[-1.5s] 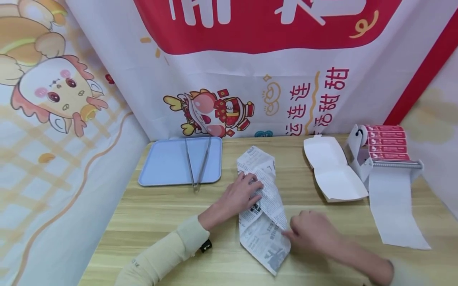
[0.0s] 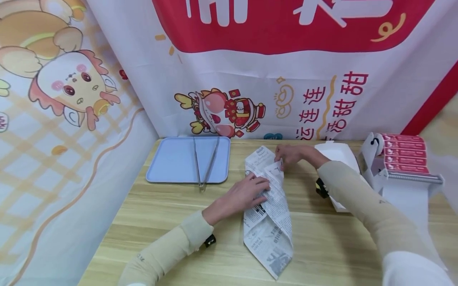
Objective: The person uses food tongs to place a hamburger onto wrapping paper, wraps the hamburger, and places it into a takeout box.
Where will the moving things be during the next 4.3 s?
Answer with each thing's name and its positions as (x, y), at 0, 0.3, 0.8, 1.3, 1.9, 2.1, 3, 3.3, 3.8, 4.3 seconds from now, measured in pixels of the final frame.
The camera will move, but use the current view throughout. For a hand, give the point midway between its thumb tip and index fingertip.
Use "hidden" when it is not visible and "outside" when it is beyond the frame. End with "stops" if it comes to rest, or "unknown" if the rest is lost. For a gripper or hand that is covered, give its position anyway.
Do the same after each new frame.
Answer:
left hand: (266, 194) (265, 195) (265, 192) (261, 193) (243, 169) (246, 166) (256, 175) (260, 177) (255, 169) (252, 167)
right hand: (273, 167) (273, 165) (270, 159) (269, 173) (270, 176) (270, 176) (271, 176) (272, 176) (271, 177) (265, 176)

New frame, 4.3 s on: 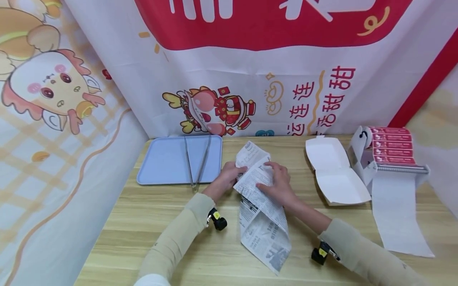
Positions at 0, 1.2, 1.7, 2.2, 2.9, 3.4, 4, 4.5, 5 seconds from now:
left hand: (244, 165) (247, 153) (248, 151) (255, 160) (251, 173) (254, 178) (252, 180) (249, 183) (238, 176)
right hand: (257, 174) (247, 192) (247, 193) (247, 193) (250, 191) (258, 169) (259, 177) (257, 186) (259, 189)

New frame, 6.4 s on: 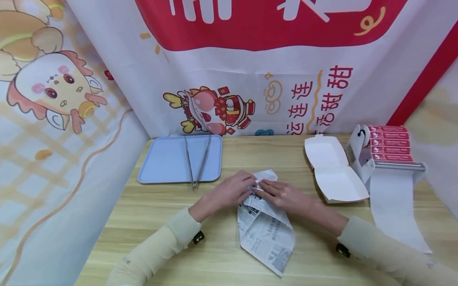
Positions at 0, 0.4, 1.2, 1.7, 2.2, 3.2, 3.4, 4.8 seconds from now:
hamburger in newspaper-print wrapping paper: (263, 207) (262, 208) (261, 208) (261, 209) (259, 209) (258, 202) (258, 202) (259, 187)
left hand: (252, 187) (253, 193) (257, 200) (257, 200) (245, 203) (244, 205) (243, 204) (238, 196)
right hand: (259, 192) (269, 200) (271, 220) (267, 209) (267, 204) (265, 204) (264, 204) (271, 191)

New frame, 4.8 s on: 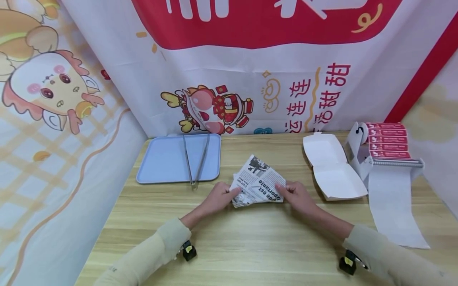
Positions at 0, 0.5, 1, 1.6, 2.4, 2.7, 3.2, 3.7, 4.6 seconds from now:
hamburger in newspaper-print wrapping paper: (258, 185) (256, 186) (256, 186) (260, 186) (262, 185) (261, 185) (261, 186) (257, 185) (247, 184)
left hand: (237, 195) (233, 191) (234, 187) (251, 187) (257, 192) (257, 192) (257, 192) (253, 190) (226, 177)
right hand: (269, 190) (272, 191) (270, 189) (272, 184) (274, 204) (275, 204) (278, 202) (255, 191) (262, 185)

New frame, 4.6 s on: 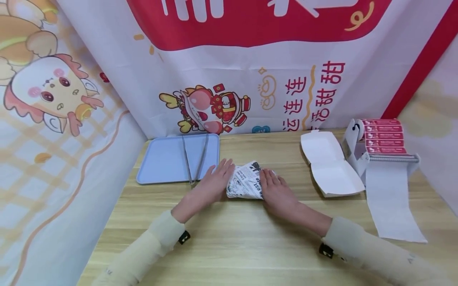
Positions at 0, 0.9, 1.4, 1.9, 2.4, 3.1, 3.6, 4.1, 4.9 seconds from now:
hamburger in newspaper-print wrapping paper: (245, 182) (255, 185) stops
red sealing sticker: hidden hidden hidden hidden hidden (389, 154) (384, 151) (400, 153) (412, 164)
red sticker roll with white backing strip: (386, 173) (386, 173) (386, 173) (391, 175) (397, 176) (385, 172) stops
left hand: (224, 176) (258, 184) stops
right hand: (260, 184) (277, 184) (400, 177) (402, 185) (403, 189) (400, 167) (372, 156) (402, 145) (429, 149)

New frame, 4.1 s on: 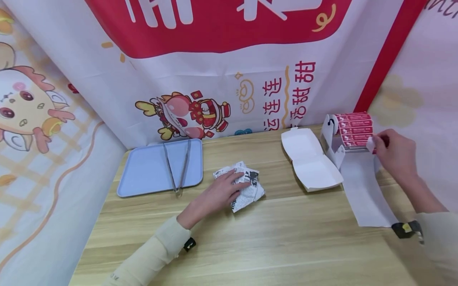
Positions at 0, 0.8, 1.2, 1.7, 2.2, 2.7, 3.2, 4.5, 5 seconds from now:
red sealing sticker: (371, 145) (382, 154) (323, 170) (270, 160) (259, 161) (250, 173) (249, 176) (248, 181) (248, 183)
right hand: (372, 138) (395, 139) (325, 154) (267, 158) (256, 161) (251, 173) (247, 174) (242, 192) (248, 203)

